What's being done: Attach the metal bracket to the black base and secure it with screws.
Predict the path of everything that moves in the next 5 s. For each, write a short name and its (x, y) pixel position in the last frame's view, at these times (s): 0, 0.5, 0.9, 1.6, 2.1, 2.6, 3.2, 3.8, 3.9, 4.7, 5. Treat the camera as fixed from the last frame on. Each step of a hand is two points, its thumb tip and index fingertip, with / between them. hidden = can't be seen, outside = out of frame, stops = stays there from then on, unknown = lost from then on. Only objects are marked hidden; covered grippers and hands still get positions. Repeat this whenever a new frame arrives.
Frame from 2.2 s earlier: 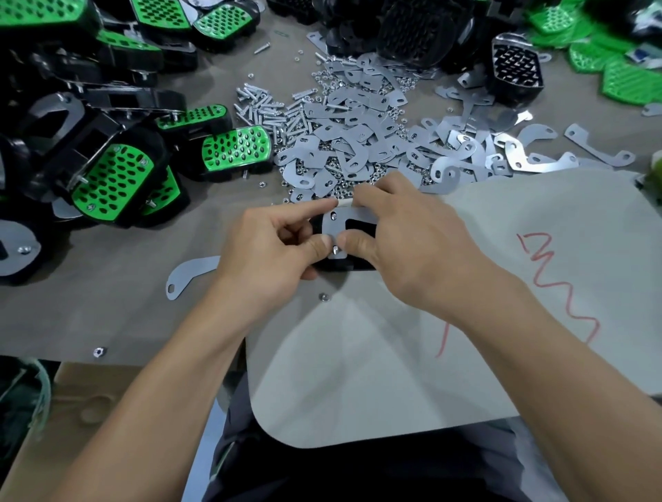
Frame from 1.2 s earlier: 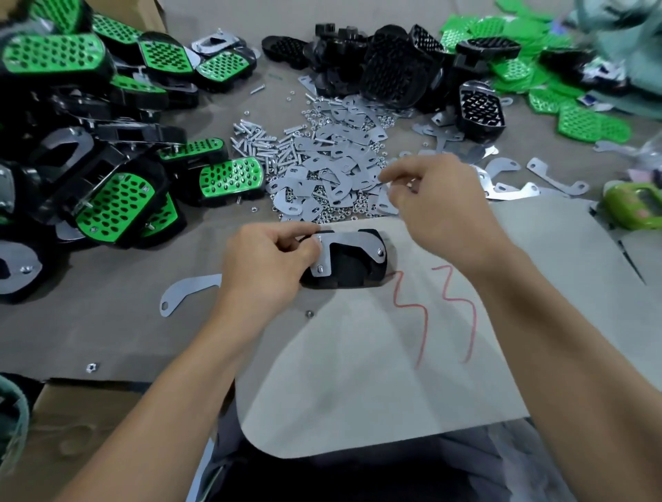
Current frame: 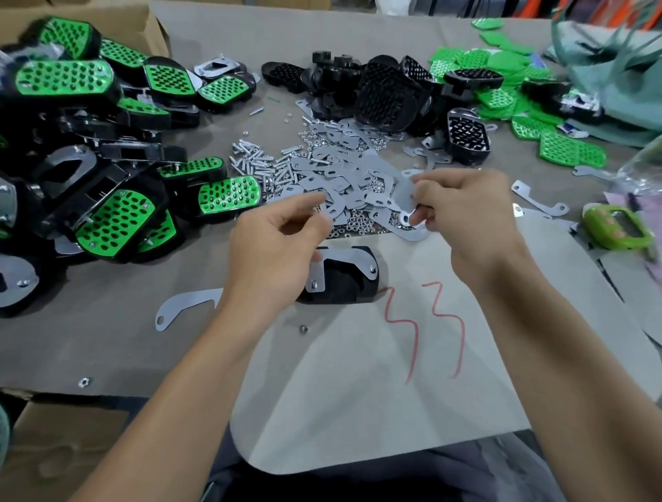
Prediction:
gray L-shaped metal bracket: (340, 255) (340, 255) (340, 255) (340, 255) (338, 253) (339, 253) (342, 254) (340, 254) (339, 254) (315, 272) (323, 266)
gray L-shaped metal bracket: (404, 197) (361, 217) (334, 231) (343, 287) (340, 278) (341, 282) (342, 286) (373, 170) (406, 134) hidden hidden
gray L-shaped metal bracket: hidden hidden hidden hidden hidden hidden hidden hidden hidden (328, 251) (321, 281)
left hand: (324, 214)/(331, 192) (345, 216)/(356, 206) (320, 207)/(322, 213) (300, 250)/(310, 252) (316, 261)/(310, 266) (320, 264)/(311, 260) (324, 266)/(315, 261) (288, 226)/(309, 255) (297, 240)/(311, 254) (297, 244)/(311, 260) (307, 264)/(307, 261)
right hand: (418, 193)/(406, 189) (367, 197)/(356, 225) (367, 233)/(361, 237) (369, 259)/(372, 245) (367, 259)/(370, 238) (364, 261)/(364, 252) (362, 275)/(366, 259) (400, 183)/(404, 180) (421, 181)/(424, 176) (337, 263)/(343, 269) (326, 271)/(328, 275)

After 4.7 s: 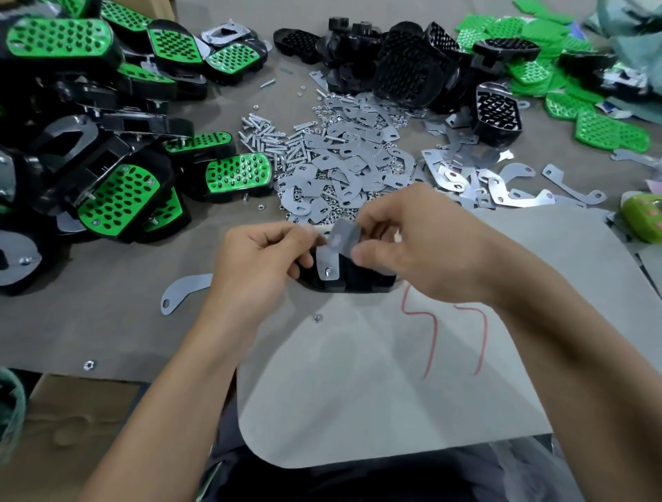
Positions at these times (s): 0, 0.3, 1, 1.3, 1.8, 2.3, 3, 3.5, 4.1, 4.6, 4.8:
gray L-shaped metal bracket: (329, 259) (337, 253) (357, 239) stops
gray L-shaped metal bracket: (344, 237) (336, 269) (356, 277) (356, 277) (356, 280) (354, 274) stops
left hand: (310, 229)/(325, 246) (321, 250)/(321, 247) (333, 250)/(333, 252) (333, 250)/(332, 246) (325, 252)/(327, 244) (332, 242)/(337, 230) (346, 291)/(348, 231) (347, 287)/(347, 234) (333, 262)/(342, 226) (328, 269)/(337, 231) (331, 267)/(338, 227)
right hand: (353, 250)/(360, 257) (341, 259)/(343, 263) (397, 249)/(388, 241) (394, 248)/(389, 243) (393, 259)/(392, 257) (381, 268)/(384, 238) (380, 266)/(382, 244) (393, 245)/(376, 234) (391, 248)/(377, 232) (377, 256)/(384, 248) (379, 258)/(384, 253)

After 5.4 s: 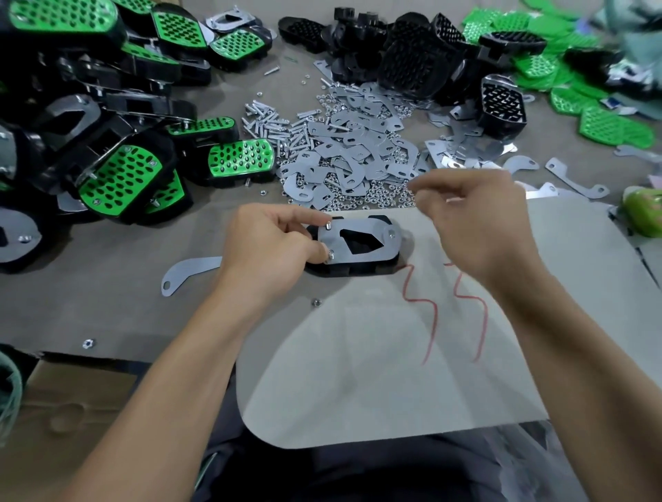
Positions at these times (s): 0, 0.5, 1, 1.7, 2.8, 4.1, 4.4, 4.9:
black plastic base: (355, 245) (356, 247) (355, 246) (348, 252) (352, 249) (371, 237) (365, 238) (362, 242)
gray L-shaped metal bracket: (358, 257) (359, 259) (357, 260) (352, 260) (358, 261) hidden hidden (371, 253)
small steel nut: hidden hidden hidden hidden hidden (401, 194) (415, 213) (395, 228)
left hand: (327, 254)/(334, 223) (326, 255)/(326, 224) (321, 259)/(316, 232) (328, 255)/(308, 226) (330, 254)/(306, 226) (422, 252)/(400, 190) (395, 245)/(391, 197) (390, 262)/(394, 203)
right hand: (418, 192)/(404, 190) (395, 193)/(393, 203) (404, 186)/(398, 185) (334, 213)/(333, 226) (353, 220)/(336, 233) (396, 197)/(402, 203) (409, 223)/(410, 212) (394, 234)/(394, 225)

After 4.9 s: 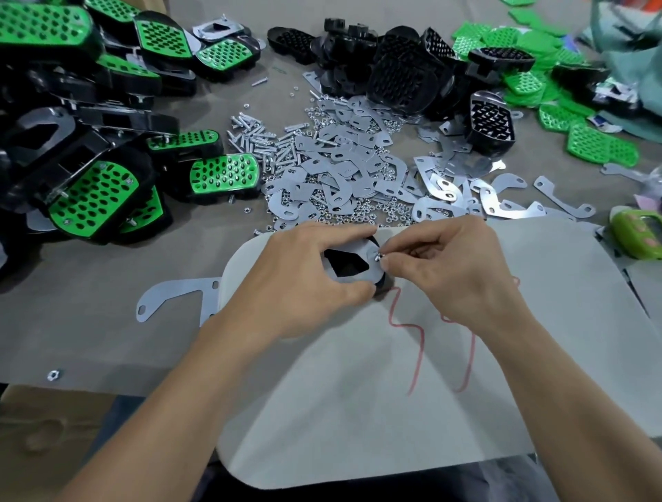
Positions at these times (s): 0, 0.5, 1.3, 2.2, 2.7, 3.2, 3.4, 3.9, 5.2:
gray L-shaped metal bracket: (357, 276) (371, 273) (371, 272) (366, 276) (369, 277) (368, 276) (369, 275) stops
small steel nut: (380, 256) (378, 255) (375, 254) (374, 256) (377, 258) (368, 438) stops
left hand: (375, 287)/(380, 224) (371, 286)/(383, 221) (372, 289)/(382, 236) (372, 291)/(375, 238) (371, 292)/(373, 240) (370, 290)/(372, 238) (369, 290)/(372, 239) (368, 278)/(377, 242) (372, 281)/(383, 243)
right hand: (381, 256)/(380, 248) (383, 249)/(393, 258) (387, 250)/(376, 253) (387, 248)/(372, 253) (382, 263)/(382, 259) (403, 268)/(388, 272) (406, 262)/(392, 253) (418, 213)/(406, 212) (380, 247)/(381, 258)

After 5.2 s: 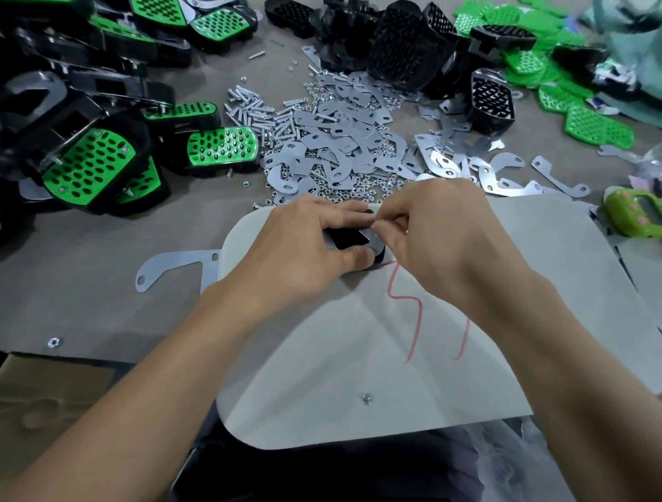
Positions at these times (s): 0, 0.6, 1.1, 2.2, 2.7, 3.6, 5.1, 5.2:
black plastic base: (345, 239) (348, 239) (346, 238) (347, 238) (346, 238) (347, 240) (304, 239) (304, 240)
gray L-shaped metal bracket: (372, 245) (373, 245) (373, 246) (374, 246) (373, 245) (371, 248) (311, 241) (310, 241)
left hand: (372, 254)/(383, 216) (375, 256)/(385, 213) (374, 254)/(385, 212) (369, 252)/(376, 210) (370, 252)/(374, 211) (377, 261)/(380, 202) (312, 272)/(326, 198) (312, 272)/(326, 199)
right hand: (380, 219)/(381, 231) (383, 222)/(383, 236) (399, 224)/(374, 225) (402, 254)/(379, 222) (398, 255)/(372, 221) (417, 194)/(396, 194) (326, 244)/(322, 259) (326, 245)/(324, 258)

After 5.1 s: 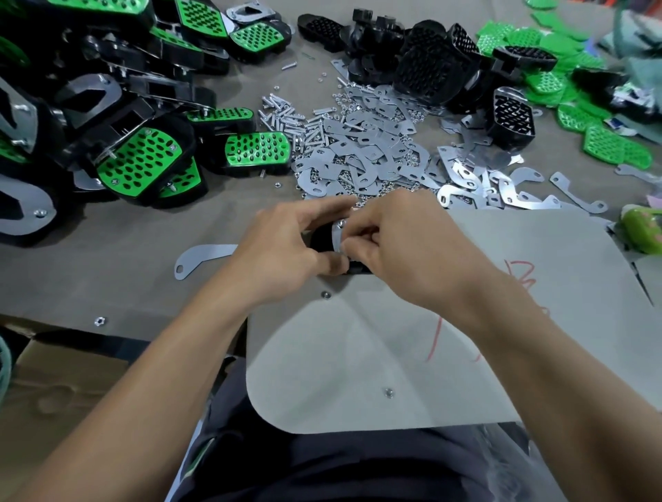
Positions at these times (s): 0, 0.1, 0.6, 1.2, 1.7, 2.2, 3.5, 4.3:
black plastic base: (331, 239) (330, 240) (329, 240) (328, 240) (325, 239) (326, 240) (356, 248) (360, 247)
gray L-shaped metal bracket: (337, 241) (337, 241) (338, 242) (336, 242) (336, 242) (338, 245) (360, 260) (357, 260)
small steel nut: (343, 243) (343, 245) hidden hidden hidden hidden (347, 257) (347, 257)
right hand: (354, 244)/(350, 258) (354, 245)/(352, 257) (346, 245)/(352, 260) (353, 242)/(342, 260) (367, 242)/(360, 253) (361, 247)/(355, 255) (345, 286)/(345, 261) (339, 295)/(338, 258)

